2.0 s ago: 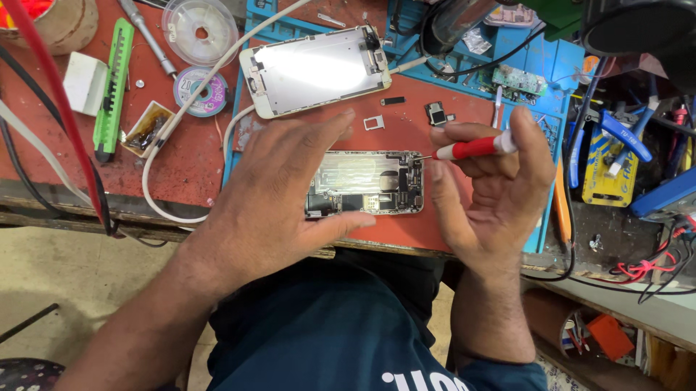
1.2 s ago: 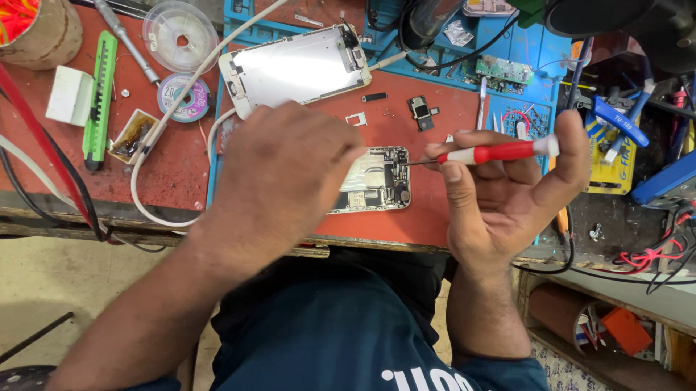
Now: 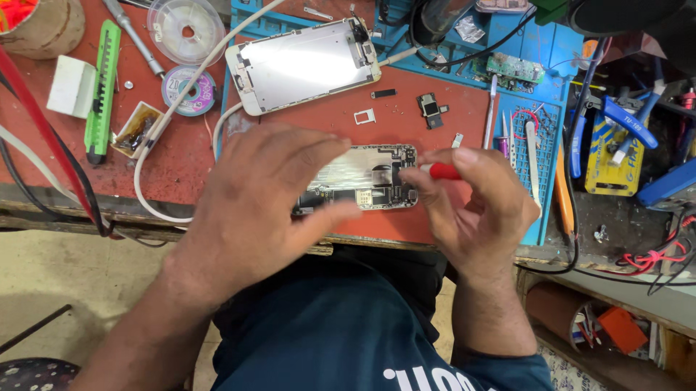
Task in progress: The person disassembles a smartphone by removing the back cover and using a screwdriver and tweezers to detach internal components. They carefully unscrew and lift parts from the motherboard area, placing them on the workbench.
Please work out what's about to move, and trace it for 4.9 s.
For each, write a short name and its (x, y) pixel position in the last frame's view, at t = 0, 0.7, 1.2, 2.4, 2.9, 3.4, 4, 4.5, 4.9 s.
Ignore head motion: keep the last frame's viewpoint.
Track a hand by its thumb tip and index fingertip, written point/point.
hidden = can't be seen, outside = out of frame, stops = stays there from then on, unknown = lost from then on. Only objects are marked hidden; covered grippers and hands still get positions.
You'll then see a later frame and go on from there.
red and white screwdriver: (444, 172) (454, 162) (455, 167) (492, 184) (513, 183) (523, 183) (503, 169) (484, 166) (507, 172)
left hand: (345, 205)/(339, 140) (350, 221)/(338, 130) (350, 220)/(335, 132) (392, 201)/(383, 182) (316, 123)/(328, 123) (325, 127)/(334, 119) (374, 223)/(375, 145) (374, 221)/(372, 148) (384, 212)/(383, 164)
right hand: (412, 177)/(465, 147) (432, 172)/(481, 122) (429, 178)/(497, 126) (455, 189)/(568, 161) (475, 184)/(588, 165) (482, 183)/(595, 171) (461, 169)/(557, 154) (450, 174)/(524, 157) (470, 172)/(562, 161)

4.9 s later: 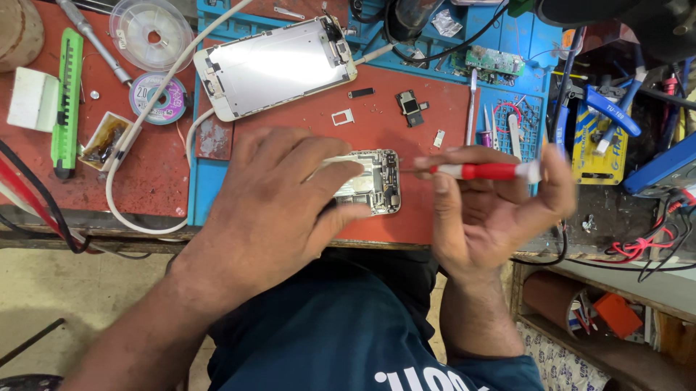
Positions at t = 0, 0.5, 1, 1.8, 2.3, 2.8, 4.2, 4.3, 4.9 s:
red and white screwdriver: (478, 172) (528, 150) stops
metal tweezers: (490, 126) (490, 126) (509, 140) (434, 186) stops
left hand: (361, 219)/(355, 169) (376, 219)/(377, 154) (367, 221)/(367, 156) (372, 226)/(375, 171) stops
right hand: (446, 171)/(535, 155) (527, 173)/(547, 164) (502, 164)/(511, 157) (443, 200)/(434, 182) (435, 196)/(428, 183) (431, 195)/(428, 181) (427, 193)/(426, 179) stops

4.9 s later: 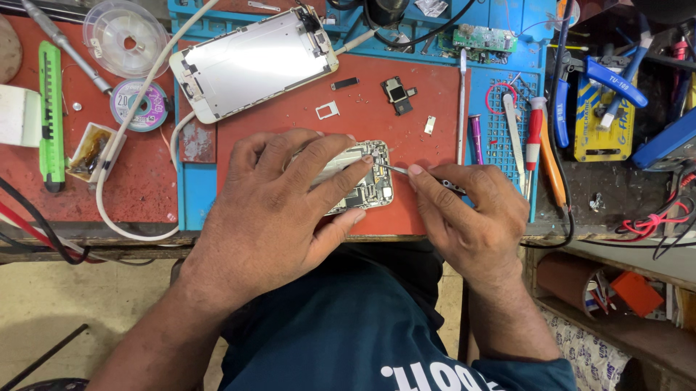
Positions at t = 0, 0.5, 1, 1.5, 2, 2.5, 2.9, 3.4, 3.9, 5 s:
red and white screwdriver: (534, 138) (534, 138) (534, 138) (534, 138) (534, 138) (534, 138) (534, 138) (534, 138) (534, 130) (384, 139)
metal tweezers: (422, 176) (416, 174) (349, 164) (307, 146) (315, 144) (502, 174) (502, 159) (490, 145) (499, 161) (499, 161)
small metal bracket: (378, 162) (375, 159) (303, 146) (267, 135) (278, 123) stops
left hand: (361, 221)/(364, 166) (355, 221)/(356, 147) (250, 182)/(216, 135) (262, 188)/(223, 129) (269, 186)/(228, 104) (265, 180)/(237, 97) (267, 180)/(241, 101) (341, 226)/(326, 136) (348, 224)/(339, 139) (348, 226)/(342, 181)
right hand: (417, 181)/(414, 168) (420, 180)/(413, 167) (364, 173)/(348, 159) (329, 160)/(299, 139) (348, 163)/(331, 142) (497, 173)/(514, 158) (499, 172)/(513, 160) (510, 162)/(519, 158) (530, 146)/(546, 147) (367, 165)/(395, 123)

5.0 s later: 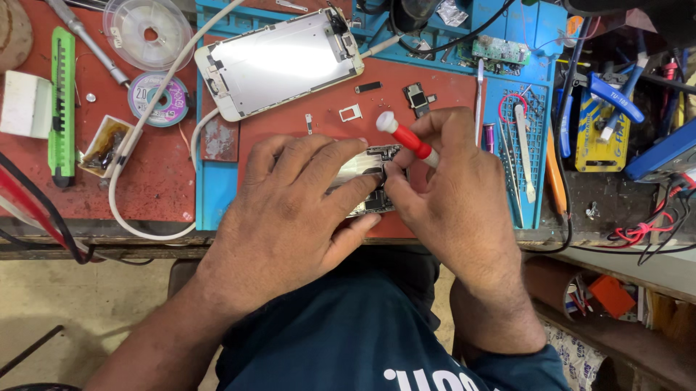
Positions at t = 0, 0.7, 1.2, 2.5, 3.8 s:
red and white screwdriver: (411, 141) (539, 129) (542, 134) stops
metal tweezers: (510, 168) (510, 168) (517, 160) (433, 229) (430, 230)
left hand: (375, 225)/(370, 180) (375, 218)/(397, 164) (372, 218)/(395, 164) (370, 223)/(379, 171) (370, 225)/(379, 169)
right hand: (391, 166)/(422, 126) (537, 141)/(553, 134) (529, 194)/(539, 195) (401, 206)/(412, 203) (395, 207)/(409, 209)

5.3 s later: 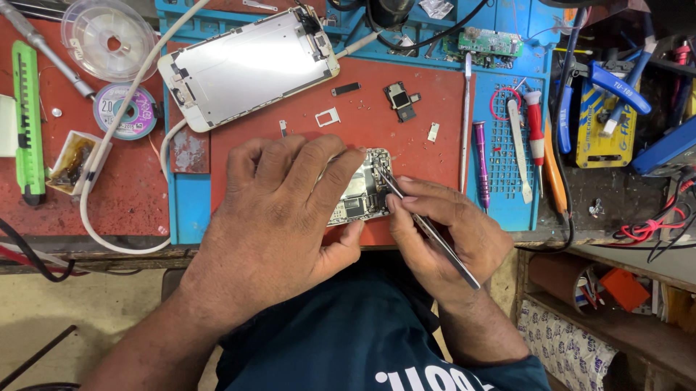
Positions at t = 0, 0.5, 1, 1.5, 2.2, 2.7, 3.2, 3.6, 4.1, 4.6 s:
red and white screwdriver: (535, 131) (535, 131) (535, 131) (535, 131) (535, 131) (535, 131) (535, 131) (535, 131) (538, 113) (456, 163)
metal tweezers: (428, 228) (419, 237) (536, 216) (498, 137) (498, 137) (498, 137) (498, 137) (498, 137) (498, 137) hidden
purple screwdriver: (482, 166) (482, 166) (482, 166) (485, 147) (451, 176) (431, 171) (392, 158) (527, 160) (491, 155) (491, 155)
left hand: (356, 232)/(350, 156) (352, 231)/(368, 163) (353, 227)/(363, 165) (356, 225)/(366, 164) (353, 229)/(360, 168) (351, 228)/(354, 170) (348, 225)/(352, 169) (349, 228)/(359, 166) (354, 225)/(364, 167) (352, 227)/(357, 166)
right hand: (391, 199)/(412, 198) (382, 206)/(394, 204) (557, 184)/(571, 169) (477, 172)/(495, 163) (429, 177)/(517, 151) (409, 175)/(476, 150) (393, 168)/(422, 129) (462, 153)/(543, 125) (538, 131)/(555, 129) (439, 171)/(525, 144)

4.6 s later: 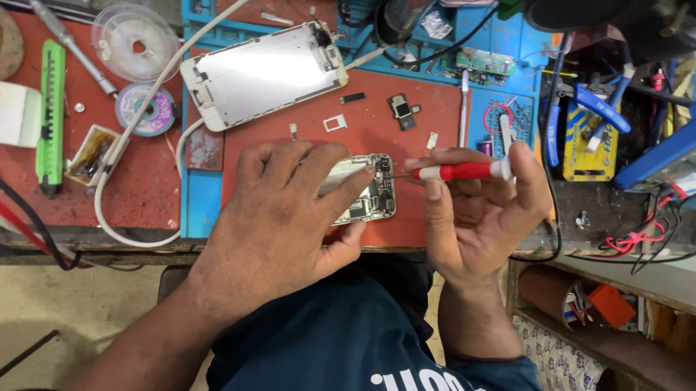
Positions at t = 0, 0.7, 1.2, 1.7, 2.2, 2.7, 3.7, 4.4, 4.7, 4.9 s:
red and white screwdriver: (457, 172) (429, 180) (433, 161) (435, 162) (438, 155) (427, 168) (486, 160) (438, 168) (433, 164) (435, 163)
left hand: (358, 230)/(365, 172) (359, 232)/(361, 176) (356, 232)/(363, 173) (358, 234)/(366, 174) (360, 240)/(353, 147) (322, 214)/(324, 175) (332, 180)/(335, 167) (265, 158)/(265, 142) (260, 160)/(264, 144) (260, 161)/(265, 143)
right hand: (440, 178)/(520, 154) (400, 184)/(459, 163) (397, 176)/(445, 124) (400, 173)/(458, 123) (403, 169)/(469, 116) (396, 177)/(466, 133) (440, 164)/(547, 137) (402, 170)/(470, 139) (398, 167)/(457, 137) (399, 166)/(457, 136)

